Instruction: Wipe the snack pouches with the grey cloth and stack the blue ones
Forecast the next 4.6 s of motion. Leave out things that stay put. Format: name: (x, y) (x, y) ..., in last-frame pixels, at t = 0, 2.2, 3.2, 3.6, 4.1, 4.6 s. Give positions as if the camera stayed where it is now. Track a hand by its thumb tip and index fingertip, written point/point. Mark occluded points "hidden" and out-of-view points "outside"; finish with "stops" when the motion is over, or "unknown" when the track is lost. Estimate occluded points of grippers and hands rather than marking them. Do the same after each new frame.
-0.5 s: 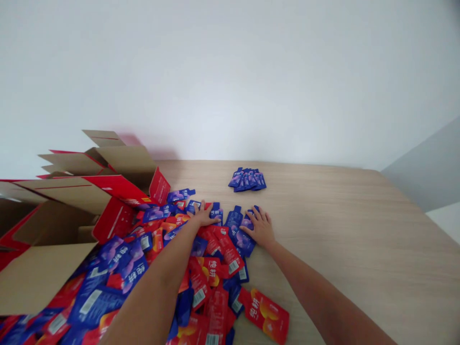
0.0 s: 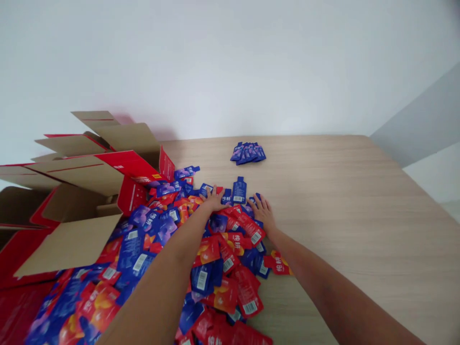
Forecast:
blue snack pouch: (239, 191) (317, 218) (339, 235) (346, 244) (333, 298) (316, 315)
blue snack pouch: (252, 208) (252, 208) (281, 209) (336, 275) outside outside
right hand: (248, 212)/(248, 200) (312, 232)/(313, 219) (346, 251)/(339, 240) (349, 264)/(360, 249) (348, 334)/(345, 313) outside/(333, 331)

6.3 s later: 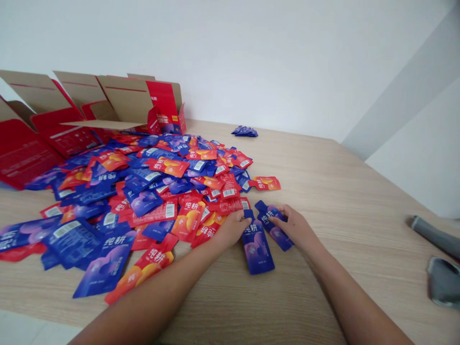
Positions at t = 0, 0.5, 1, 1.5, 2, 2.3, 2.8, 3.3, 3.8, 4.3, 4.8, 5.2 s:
blue snack pouch: (276, 227) (264, 233) (257, 231) (269, 225) (255, 209) (260, 209) (262, 213) (278, 212) (271, 211) (271, 212) (268, 210) (272, 214)
blue snack pouch: (257, 247) (259, 252) (263, 253) (263, 253) (263, 253) (263, 253) (263, 253) (265, 249) (261, 225) (262, 222) (261, 215) (257, 216)
left hand: (255, 221)/(253, 224) (261, 219)/(257, 214) (260, 212)/(252, 225) (277, 237)/(269, 251) (267, 226)/(260, 230) (270, 232)/(257, 237) (271, 231)/(259, 243) (274, 284)/(279, 241) (262, 233)/(268, 216) (269, 234)/(257, 200) (262, 214)/(250, 215) (276, 234)/(266, 244)
right hand: (271, 217)/(272, 211) (263, 223)/(262, 219) (260, 229)/(259, 231) (271, 213)/(272, 221) (262, 221)/(262, 231) (263, 219)/(263, 221) (279, 205)/(276, 200) (284, 207)/(282, 199) (267, 214)/(265, 240) (267, 226)/(261, 224) (269, 213)/(267, 213) (264, 220)/(263, 223)

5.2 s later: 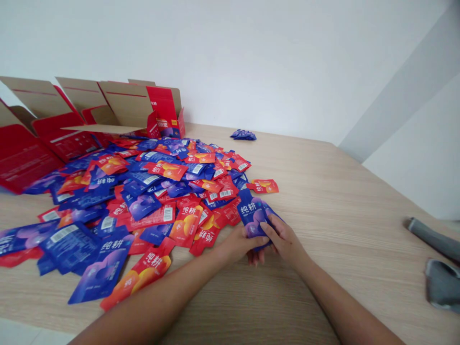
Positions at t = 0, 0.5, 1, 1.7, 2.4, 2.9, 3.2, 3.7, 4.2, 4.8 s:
blue snack pouch: (270, 217) (273, 217) (268, 228) (271, 229) (277, 241) (277, 241) hidden hidden hidden hidden
blue snack pouch: (254, 219) (267, 217) (260, 227) (255, 228) (256, 237) (256, 237) hidden hidden hidden hidden
blue snack pouch: (200, 172) (200, 172) (202, 169) (201, 170) (281, 204) (267, 223) (268, 222) (266, 223) (266, 223) hidden
blue snack pouch: (174, 189) (174, 189) (174, 189) (174, 189) (174, 189) (174, 189) (174, 189) (193, 175) (196, 174) (284, 207)
left hand: (273, 237)/(263, 247) (268, 229)/(255, 249) (206, 175)/(203, 164) (196, 160)/(197, 163) (273, 205)/(263, 203) (248, 247)/(247, 235) (257, 241)/(257, 231) (200, 185)/(206, 173) (188, 179)/(202, 167) (257, 209)/(263, 207)
right hand: (261, 223)/(260, 226) (267, 215)/(268, 218) (264, 224)/(272, 225) (266, 217)/(269, 226) (286, 206)/(275, 218) (269, 212)/(269, 223) (271, 212)/(271, 213) (256, 231)/(251, 217) (263, 221)/(259, 211) (276, 212)/(272, 218)

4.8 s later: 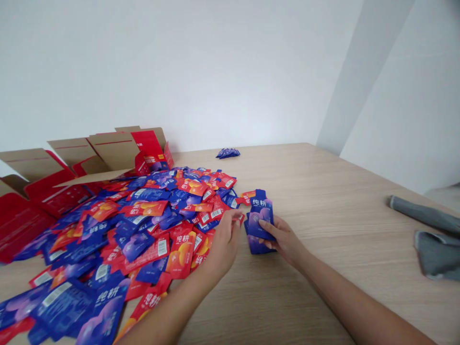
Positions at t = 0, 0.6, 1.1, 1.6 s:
blue snack pouch: (260, 216) (263, 221) (267, 229) (265, 226)
left hand: (242, 222)/(248, 219) (267, 236)/(257, 248) (194, 208)/(194, 206) (183, 209)/(184, 203)
right hand: (258, 221)/(260, 228) (262, 216)/(261, 221) (263, 221)/(267, 229) (270, 217)/(275, 221)

